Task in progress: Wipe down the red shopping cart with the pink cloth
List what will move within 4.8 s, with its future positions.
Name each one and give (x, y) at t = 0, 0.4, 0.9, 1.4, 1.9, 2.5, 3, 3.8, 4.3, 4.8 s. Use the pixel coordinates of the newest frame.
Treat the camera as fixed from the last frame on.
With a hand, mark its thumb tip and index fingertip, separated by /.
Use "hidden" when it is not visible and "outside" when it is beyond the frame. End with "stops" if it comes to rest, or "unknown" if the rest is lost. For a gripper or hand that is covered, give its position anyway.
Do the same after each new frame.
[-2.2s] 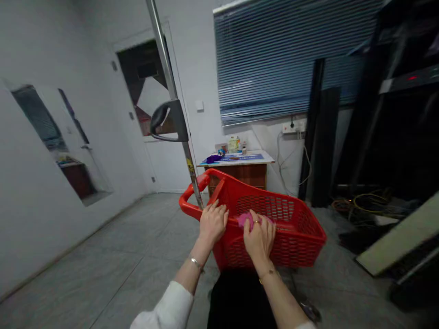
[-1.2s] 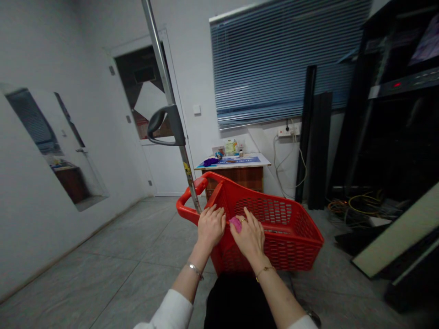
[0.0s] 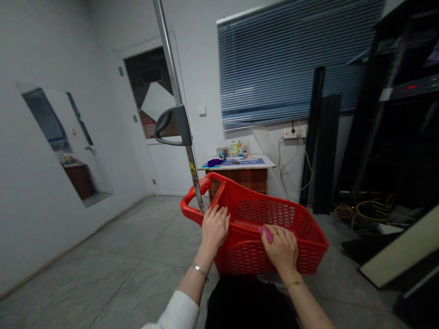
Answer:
pink cloth: (267, 234) (246, 226) (259, 229) (267, 231) (245, 226) (249, 225) (276, 230) (266, 229) (253, 225) (286, 229)
red shopping cart: (252, 228) (249, 226) (247, 225) stops
right hand: (264, 230)/(265, 226) (243, 224)/(245, 220) (257, 226)/(257, 222) (266, 229)/(265, 224) (244, 224)/(244, 220) (248, 222)/(249, 220) (276, 228)/(275, 224) (267, 228)/(266, 223) (253, 225)/(253, 221) (286, 228)/(285, 223)

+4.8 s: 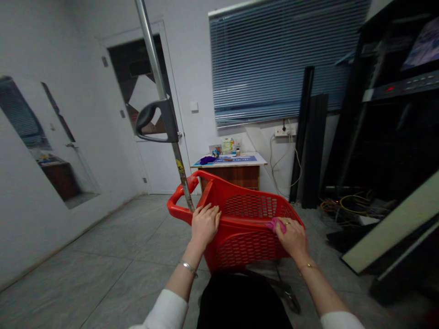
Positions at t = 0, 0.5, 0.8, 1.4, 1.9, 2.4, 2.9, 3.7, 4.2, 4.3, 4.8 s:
pink cloth: (277, 225) (243, 223) (269, 226) (235, 222) (274, 225) (238, 222) (284, 224) (284, 226) (242, 218) (240, 221) (274, 227)
right hand: (277, 223)/(276, 219) (242, 223)/(241, 218) (270, 225)/(269, 219) (234, 220)/(234, 215) (275, 222)/(275, 219) (238, 220)/(237, 217) (284, 222)/(285, 220) (286, 224)/(285, 221) (235, 219)/(234, 216) (240, 220)/(238, 217) (275, 222)/(276, 222)

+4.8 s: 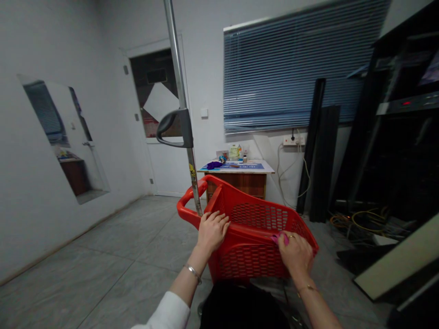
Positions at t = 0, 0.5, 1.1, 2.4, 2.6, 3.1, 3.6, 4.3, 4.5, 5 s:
pink cloth: (282, 239) (258, 235) (264, 234) (267, 237) (289, 241) (251, 232) (285, 236) (284, 237) (276, 235) (266, 235)
right hand: (283, 234)/(284, 233) (259, 233)/(260, 231) (256, 232)/(258, 230) (266, 236)/(266, 231) (287, 239)/(288, 235) (247, 232)/(246, 226) (277, 237)/(277, 231) (280, 237)/(280, 231) (266, 235)/(267, 229) (267, 233)/(266, 228)

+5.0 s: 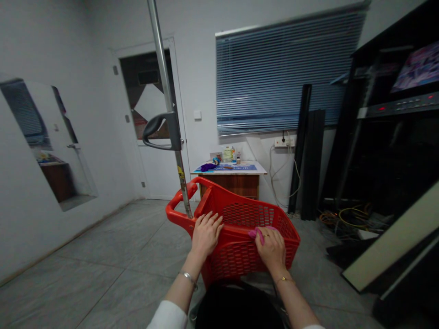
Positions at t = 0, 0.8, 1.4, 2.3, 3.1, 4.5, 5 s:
pink cloth: (259, 235) (248, 228) (252, 227) (274, 230) (275, 229) (255, 229) (280, 231)
right hand: (260, 233)/(259, 228) (249, 227)/(247, 224) (250, 225)/(249, 223) (267, 228)/(266, 225) (267, 227)/(267, 225) (251, 229)/(249, 224) (268, 229)/(272, 225)

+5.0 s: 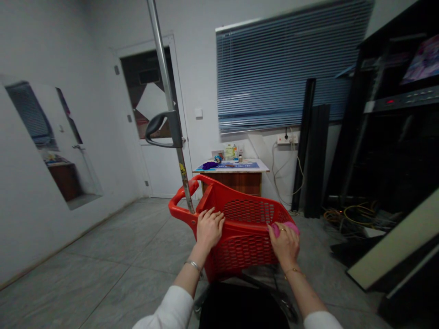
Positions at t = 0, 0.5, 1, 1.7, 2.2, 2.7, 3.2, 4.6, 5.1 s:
pink cloth: (283, 228) (262, 227) (282, 228) (265, 229) (276, 228) (245, 226) (277, 231) (253, 227) (260, 230)
left hand: (223, 218)/(226, 214) (221, 218)/(224, 214) (221, 218)/(225, 214) (220, 219)/(223, 213) (221, 218)/(224, 214) (219, 218)/(221, 216) (221, 218)/(223, 216) (220, 217)/(221, 208) (220, 218)/(221, 207)
right hand: (271, 226)/(275, 223) (256, 228)/(255, 223) (271, 226)/(274, 224) (264, 228)/(264, 224) (269, 226)/(270, 224) (244, 224)/(243, 222) (274, 229)/(275, 224) (245, 226)/(244, 222) (259, 228)/(257, 223)

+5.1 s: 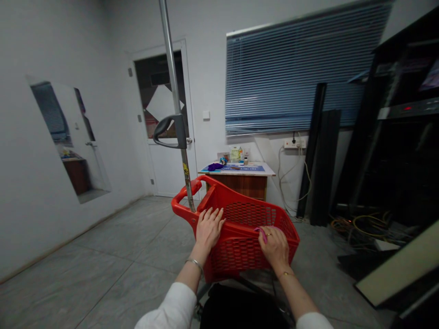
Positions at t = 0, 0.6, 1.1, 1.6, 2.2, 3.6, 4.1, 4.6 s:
pink cloth: (264, 235) (255, 229) (280, 236) (255, 228) (286, 235) (256, 228) (281, 234) (256, 228)
right hand: (262, 233)/(261, 228) (249, 229)/(247, 225) (277, 234)/(276, 229) (246, 230)/(245, 225) (279, 235)/(279, 230) (248, 230)/(247, 225) (273, 235)/(273, 229) (247, 230)/(246, 225)

